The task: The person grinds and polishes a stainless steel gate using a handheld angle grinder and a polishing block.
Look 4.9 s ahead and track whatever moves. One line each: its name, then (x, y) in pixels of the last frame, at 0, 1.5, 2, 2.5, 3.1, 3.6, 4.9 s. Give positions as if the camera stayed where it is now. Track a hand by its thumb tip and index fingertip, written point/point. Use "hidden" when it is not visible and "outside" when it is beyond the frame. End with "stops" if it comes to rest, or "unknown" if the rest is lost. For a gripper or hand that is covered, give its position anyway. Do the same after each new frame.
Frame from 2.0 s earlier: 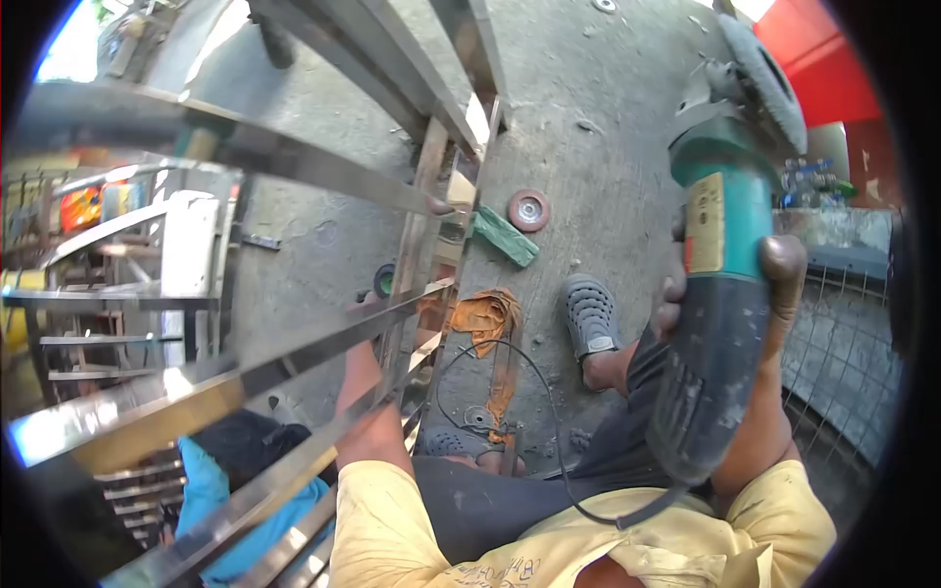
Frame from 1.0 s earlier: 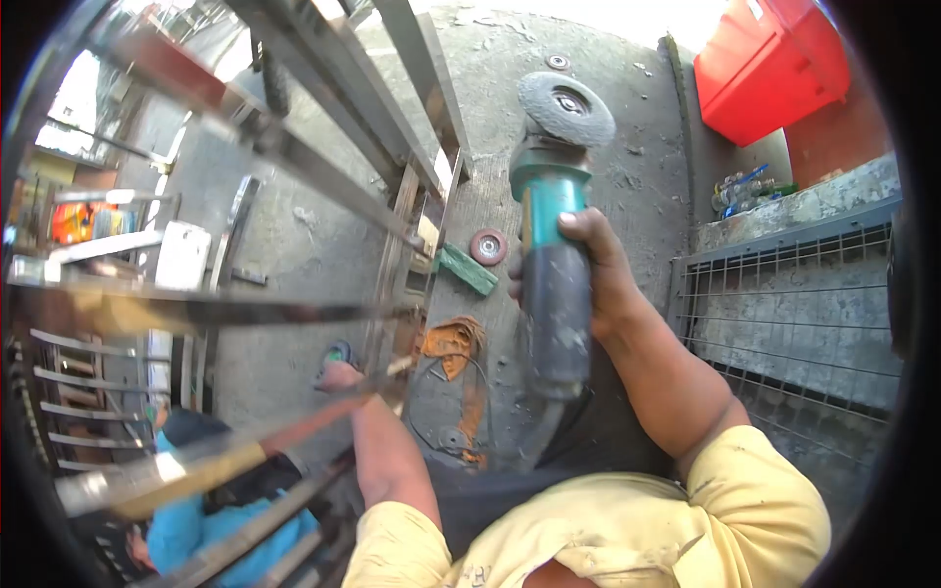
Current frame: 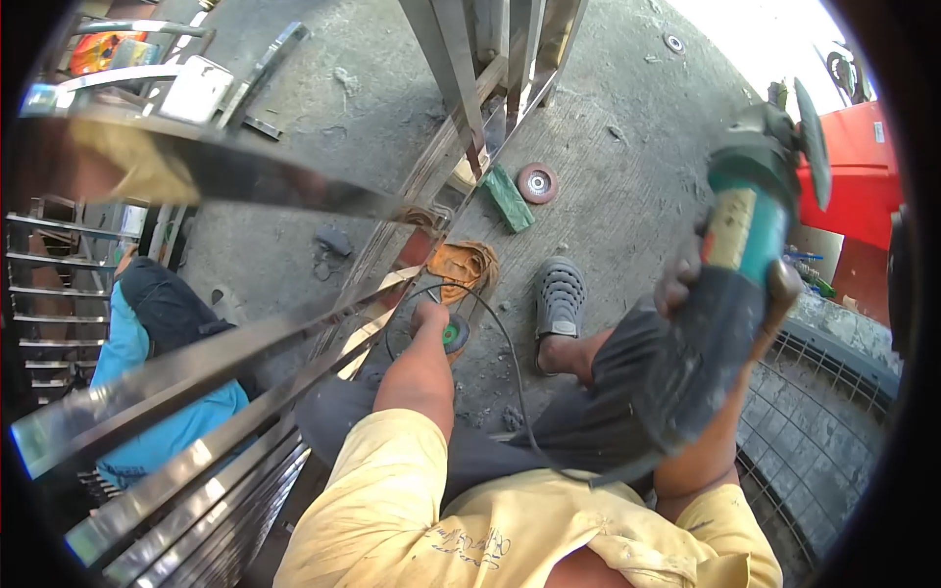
teal and black angle grinder: (731, 272) outside outside outside (459, 551) (460, 536) (471, 531)
grey abrasive disc: (813, 143) (597, 320) (290, 423) (441, 432) hidden hidden (555, 394)
left hand: (439, 305)/(429, 310) outside outside (457, 557)/(470, 498) (462, 537)/(494, 481) (459, 514)/(481, 461) (473, 526)/(497, 478)
right hand: (790, 259)/(702, 218) outside outside outside (453, 568)/(416, 563) (452, 572)/(400, 561) (459, 580)/(471, 557)

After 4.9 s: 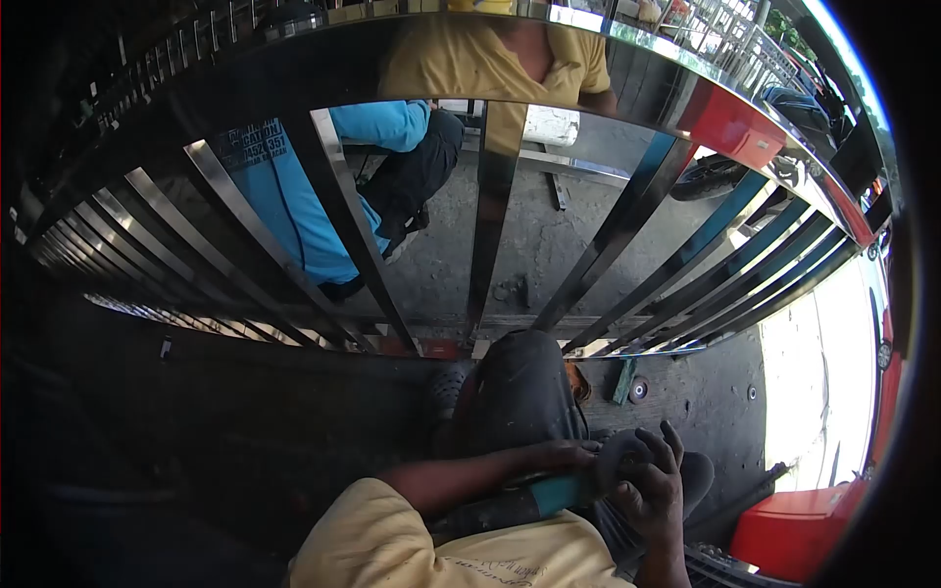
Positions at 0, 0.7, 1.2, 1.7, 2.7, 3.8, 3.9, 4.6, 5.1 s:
teal and black angle grinder: (544, 497) (543, 492) (560, 475) (536, 479) (541, 468) (556, 473) stops
grey abrasive disc: (623, 463) (584, 453) (606, 432) (626, 411) (590, 419) stops
left hand: (596, 473)/(617, 458) (611, 456)/(620, 449) (625, 444)/(627, 440) (603, 444)/(609, 440) unknown
right hand: (617, 479)/(630, 467) (628, 475)/(633, 464) (631, 470)/(644, 452) (693, 426)/(674, 413) (558, 474)/(552, 464) (652, 444)/(671, 422) (642, 441)/(656, 418) (626, 462)/(631, 438) (629, 463)/(637, 443)

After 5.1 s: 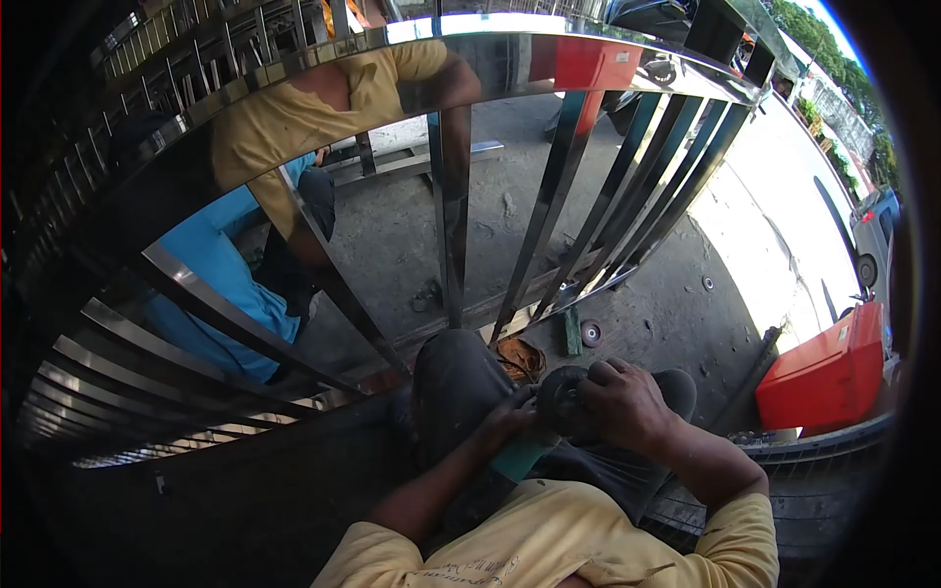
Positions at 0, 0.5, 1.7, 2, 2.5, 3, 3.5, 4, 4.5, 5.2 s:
teal and black angle grinder: (518, 454) (516, 456) (518, 457) (519, 461) (521, 463) (523, 467) (520, 443) (627, 391) (695, 412) (709, 340)
green-centred buffing disc: (566, 398) (565, 398) (566, 405) (568, 408) (573, 414) (573, 424) (572, 377) (701, 314) (763, 370) (747, 274)
left hand: (533, 411)/(549, 390) (530, 411)/(544, 388) (535, 414)/(549, 392) (533, 420)/(551, 395) (541, 427)/(556, 399) (549, 433)/(564, 406) (534, 396)/(550, 381) (643, 336)/(650, 286) (627, 317)/(628, 316) (539, 361)/(532, 356)
right hand: (580, 420)/(578, 399) (578, 418)/(575, 399) (570, 435)/(579, 414) (571, 443)/(573, 409) (564, 451)/(573, 385) (567, 465)/(553, 413) (551, 388)/(577, 343) (686, 373)/(603, 345) (743, 404)/(688, 356) (745, 319)/(728, 303)

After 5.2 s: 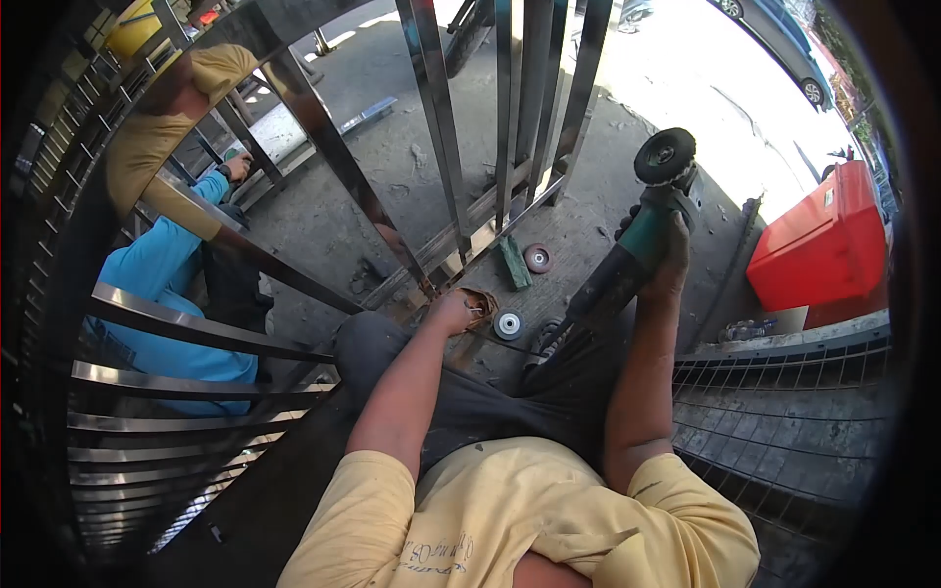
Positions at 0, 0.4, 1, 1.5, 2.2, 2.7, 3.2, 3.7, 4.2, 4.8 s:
teal and black angle grinder: (635, 250) (634, 249) (643, 264) (627, 244) (607, 271) (575, 277) (585, 257) (596, 216) (688, 97) outside
green-centred buffing disc: (665, 156) (653, 182) (658, 199) (645, 171) (597, 180) (545, 202) (558, 183) (582, 148) (652, 31) outside
green polishing compound block: (515, 263) (515, 263) (513, 256) (509, 311) (485, 226) (524, 216) (503, 216) outside hidden hidden
left hand: (468, 312)/(462, 308) (466, 318)/(463, 316) (534, 279)/(526, 265) (513, 316)/(514, 306) (488, 228)/(493, 213) (543, 256)/(520, 202) (520, 258)/(499, 183) outside unknown
right hand: (676, 215)/(652, 197) (658, 209)/(656, 213) (674, 225)/(655, 239) (664, 208)/(638, 210) (616, 234)/(617, 211) (557, 252)/(600, 225) (574, 233)/(605, 216) (608, 185)/(600, 187) (691, 55)/(677, 105) outside/(646, 13)

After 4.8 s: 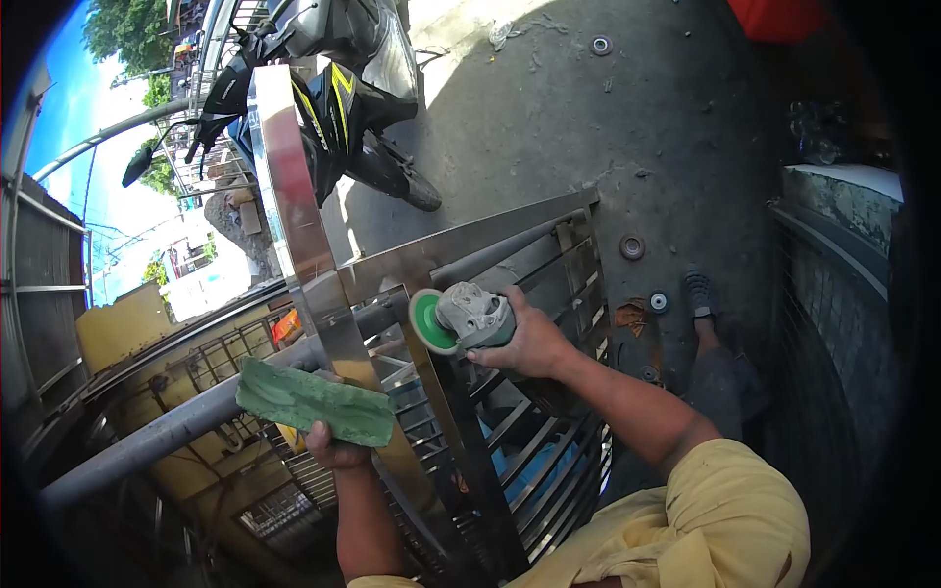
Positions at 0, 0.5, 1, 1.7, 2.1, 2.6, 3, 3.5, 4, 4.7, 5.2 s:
teal and black angle grinder: (507, 341) (499, 323) (493, 316) (550, 270) (496, 292) (495, 252) (488, 253) (442, 328) (498, 299) (483, 294) (490, 285)
green-centred buffing disc: (435, 320) (428, 304) (427, 301) (514, 228) (434, 270) (453, 240) (450, 237) (382, 321) (441, 283) (427, 285) (441, 278)
green polishing compound block: (315, 403) (331, 400) stops
left hand: (318, 426)/(314, 375) (362, 415)/(305, 360) (364, 415)/(307, 358) (365, 415)/(308, 358) (363, 415)/(305, 360) (366, 417)/(312, 358) (367, 417)/(311, 359) (369, 421)/(316, 362) stops
right hand: (474, 357)/(503, 295) (472, 342)/(493, 280) (470, 333)/(491, 273) (526, 256)/(551, 236) (470, 313)/(499, 256) (495, 286)/(504, 216) (491, 284)/(495, 210) (439, 348)/(408, 277) (477, 332)/(506, 263) (477, 326)/(491, 250) (488, 317)/(495, 242)

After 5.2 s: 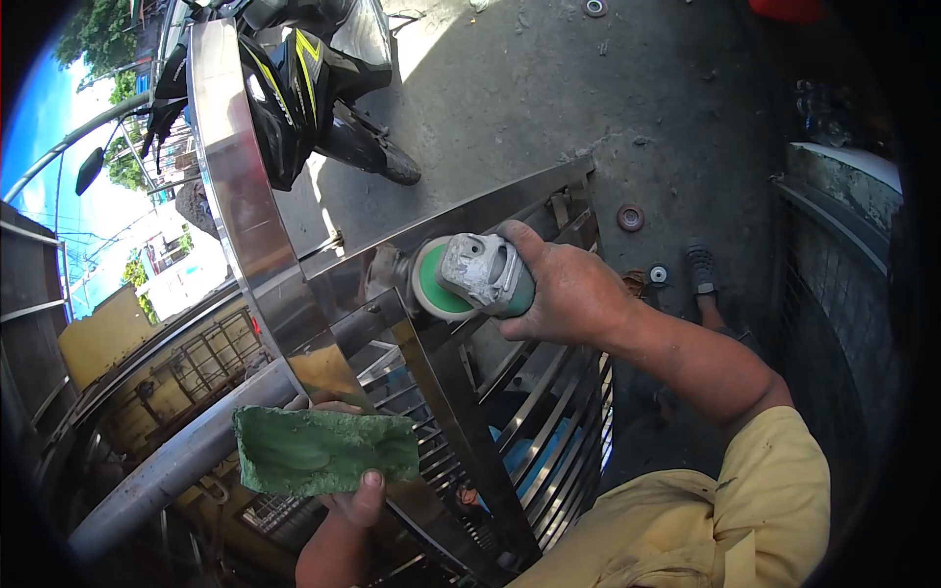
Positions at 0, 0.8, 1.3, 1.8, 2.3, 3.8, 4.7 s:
teal and black angle grinder: (507, 284) (516, 322) (515, 314) (519, 302) (506, 309) (509, 437) (513, 340)
green-centred buffing disc: (444, 278) (443, 321) (442, 310) (448, 311) (440, 306) (419, 440) (449, 335)
green polishing compound block: (326, 451) (324, 455) (327, 455) (329, 454) (329, 454) (311, 433) (321, 442)
left hand: (380, 470)/(292, 399) (379, 471)/(288, 396) (381, 468)/(290, 395) (386, 468)/(290, 395) (387, 468)/(294, 396) (351, 462)/(301, 405) (345, 477)/(304, 402)
right hand: (507, 325)/(510, 227) (499, 360)/(513, 272) (505, 359)/(514, 273) (513, 341)/(512, 256) (513, 352)/(509, 261) (501, 492)/(504, 382) (505, 389)/(522, 294)

